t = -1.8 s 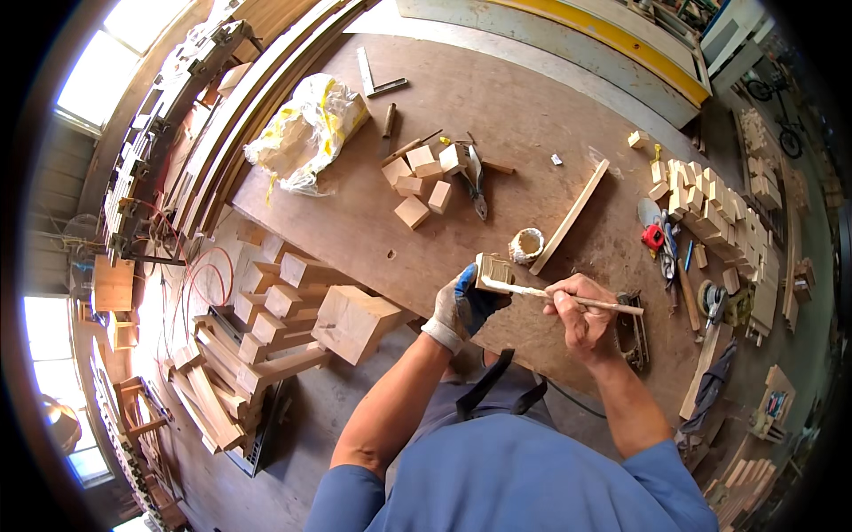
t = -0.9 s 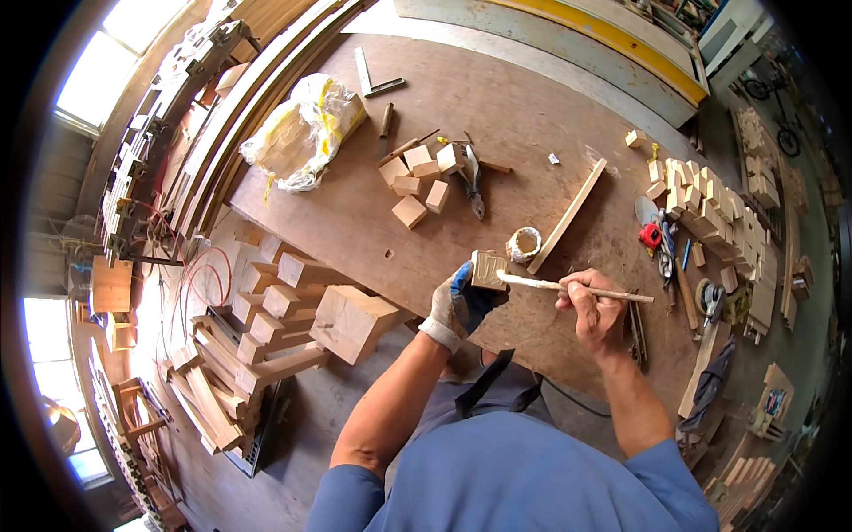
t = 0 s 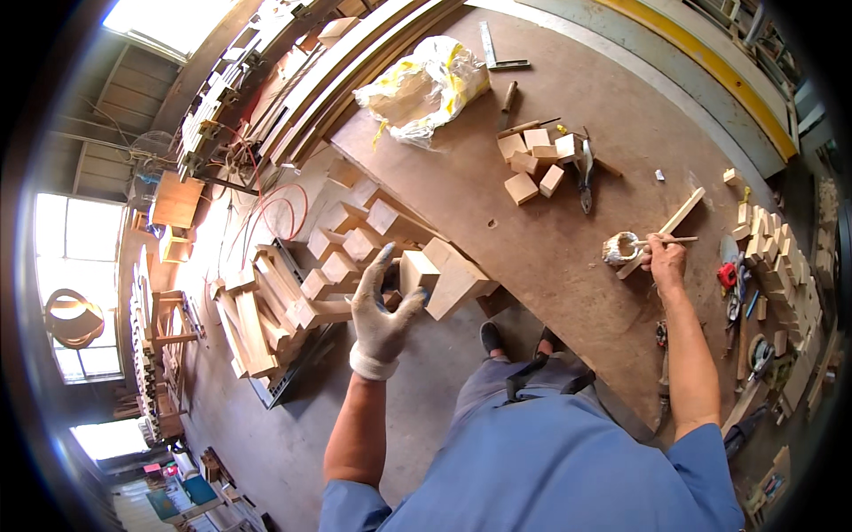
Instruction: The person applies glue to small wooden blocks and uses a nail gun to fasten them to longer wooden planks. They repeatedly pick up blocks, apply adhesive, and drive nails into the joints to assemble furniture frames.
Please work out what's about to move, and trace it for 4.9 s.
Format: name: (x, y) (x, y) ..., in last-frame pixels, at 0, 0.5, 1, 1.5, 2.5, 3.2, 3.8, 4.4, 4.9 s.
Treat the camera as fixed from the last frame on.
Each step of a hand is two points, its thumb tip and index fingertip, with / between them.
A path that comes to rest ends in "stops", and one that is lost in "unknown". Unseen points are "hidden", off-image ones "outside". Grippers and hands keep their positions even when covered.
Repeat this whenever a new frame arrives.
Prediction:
small wooden block: (418, 273) (442, 276) stops
pneumatic nail gun: (663, 348) (663, 348) (663, 348) (663, 348) (663, 348) (663, 348) (663, 348) (663, 348) (677, 333)
left hand: (423, 295)/(391, 246) (451, 296)/(430, 252) (451, 297)/(434, 254) stops
right hand: (650, 232)/(647, 235) (604, 335)/(618, 307) (600, 338)/(617, 307) stops

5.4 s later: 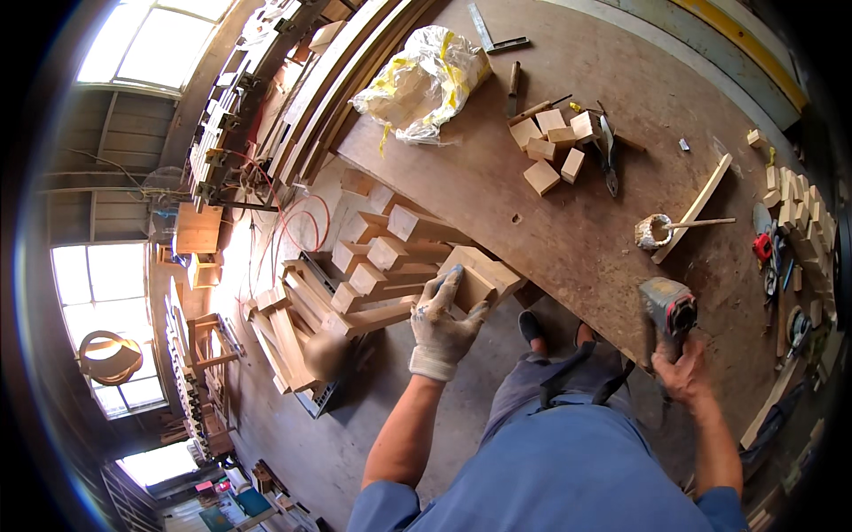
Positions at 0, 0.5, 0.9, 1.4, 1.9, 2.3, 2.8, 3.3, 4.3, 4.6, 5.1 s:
pneumatic nail gun: (668, 315) (567, 334) (559, 335) (550, 331) (542, 327) (535, 326) (534, 325) (533, 324) (543, 334) (546, 341) (532, 349)
left hand: (482, 305)/(459, 267) (482, 305)/(459, 268) (482, 305)/(458, 267) (482, 305)/(458, 268) (483, 304)/(459, 268) (485, 302)/(459, 269) (484, 302)/(458, 269) (485, 304)/(458, 270) (483, 304)/(459, 268) (477, 303)/(450, 265) (455, 293)/(447, 276)
right hand: (660, 355)/(668, 344) (575, 364)/(579, 351) (569, 364)/(569, 350) (563, 358)/(560, 344) (557, 356)/(556, 340) (552, 350)/(552, 331) (552, 350)/(553, 334) (547, 350)/(551, 330) (557, 359)/(559, 344) (559, 364)/(560, 348) (553, 369)/(550, 352)

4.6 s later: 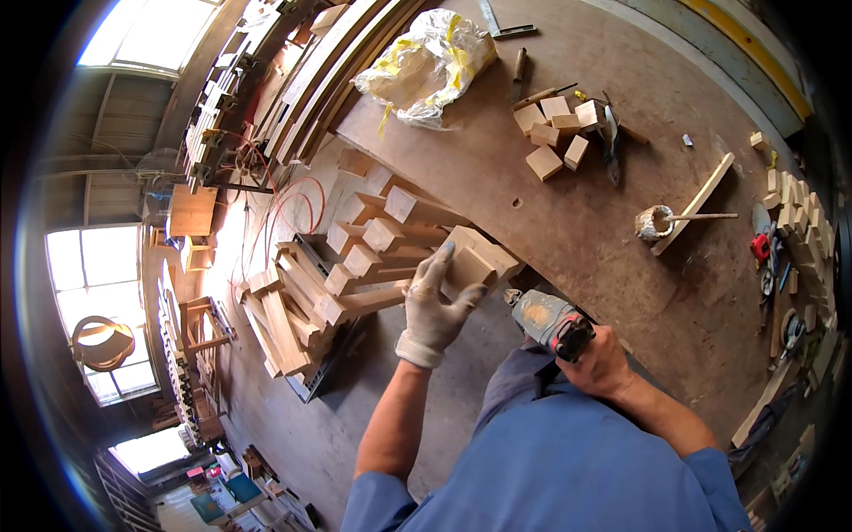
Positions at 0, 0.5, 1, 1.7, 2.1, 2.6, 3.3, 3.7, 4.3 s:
pneumatic nail gun: (551, 323) (543, 327) (540, 329) (530, 321) (528, 321) (526, 320) (646, 297) (661, 297) (661, 297)
left hand: (476, 286)/(450, 245) (453, 275)/(445, 257) (418, 286)/(417, 276) (454, 270)/(431, 249) (458, 270)/(434, 249) (458, 271)/(435, 249) (473, 277)/(422, 256) (501, 289)/(450, 252) (492, 291)/(455, 251)
right hand: (558, 350)/(559, 333) (551, 355)/(549, 337) (551, 355)/(552, 338) (538, 347)/(539, 325) (539, 348)/(539, 328) (537, 345)/(538, 327) (645, 324)/(652, 305) (659, 322)/(669, 305) (657, 320)/(667, 307)

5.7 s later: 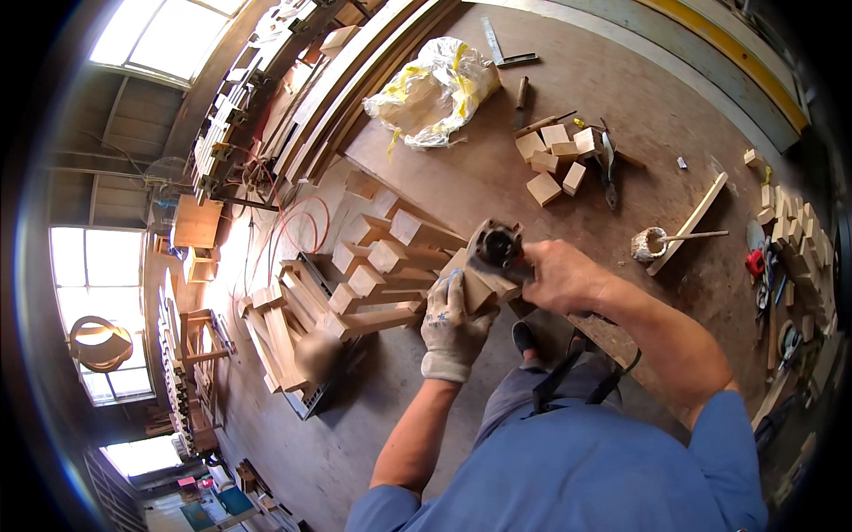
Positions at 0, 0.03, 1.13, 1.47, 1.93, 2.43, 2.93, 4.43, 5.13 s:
pneumatic nail gun: (498, 253) (495, 256) (647, 302) (659, 303) (659, 303) (657, 303) (657, 305) (540, 316) (541, 315)
right hand: (528, 284)/(512, 267) (529, 282)/(513, 265) (650, 330)/(657, 314) (663, 329)/(668, 315) (662, 330)/(667, 317) (660, 329)/(665, 317) (661, 330)/(664, 315) (555, 347)/(555, 339) (555, 348)/(557, 338)

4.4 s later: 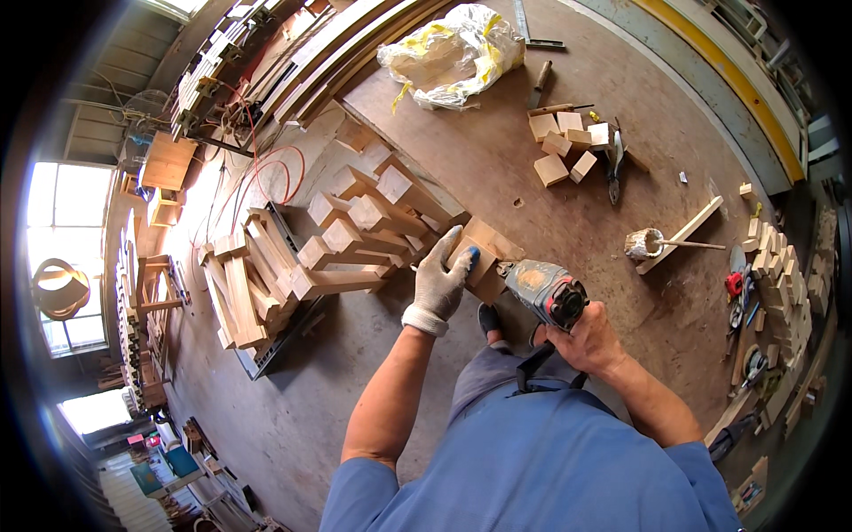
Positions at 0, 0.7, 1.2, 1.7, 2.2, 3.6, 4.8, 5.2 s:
small wooden block: (478, 261) (477, 261) (477, 261) (479, 260) (479, 260) (459, 285) (550, 358) (609, 337)
pneumatic nail gun: (546, 293) (545, 292) (539, 309) (534, 309) (534, 309) (678, 318) (678, 318) hidden
long curved wooden furniture leg: (495, 250) (494, 250) (496, 252) (498, 251) (498, 251) (483, 278) (497, 321) (503, 321)
left hand: (473, 251)/(457, 229) (473, 252)/(459, 228) (472, 252)/(458, 229) (473, 252)/(459, 229) (473, 252)/(458, 229) (473, 303)/(443, 263) (524, 402)/(520, 370) (462, 417)/(437, 398)
right hand: (551, 328)/(552, 319) (550, 329)/(553, 319) (542, 342)/(541, 331) (536, 343)/(540, 330) (535, 343)/(540, 329) (646, 326)/(656, 310) (496, 312)/(499, 328) (505, 339)/(516, 325)

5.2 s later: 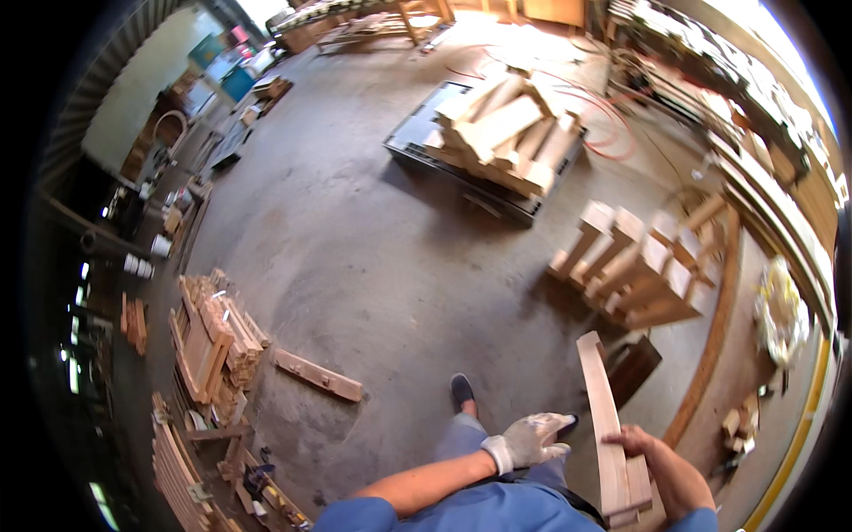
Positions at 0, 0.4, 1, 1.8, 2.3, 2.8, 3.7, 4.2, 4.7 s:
long curved wooden furniture leg: (607, 428) (472, 352) (400, 273) (345, 155) (325, 103) (325, 85) (318, 53) (313, 46) (313, 35)
left hand: (560, 450)/(568, 417) (357, 322)/(375, 322) (304, 294)/(317, 291) (282, 150)/(287, 153) (291, 206)/(288, 214) (304, 165)/(308, 175) (293, 116)/(295, 120) (288, 92)/(288, 96) (289, 75)/(289, 77)
right hand: (600, 440)/(604, 440) (527, 413)/(534, 372) (457, 270)/(455, 254) (355, 154)/(369, 161) (334, 98)/(334, 110) (328, 84)/(331, 87) (324, 51)/(318, 53) (312, 44)/(316, 48) (309, 34)/(317, 37)

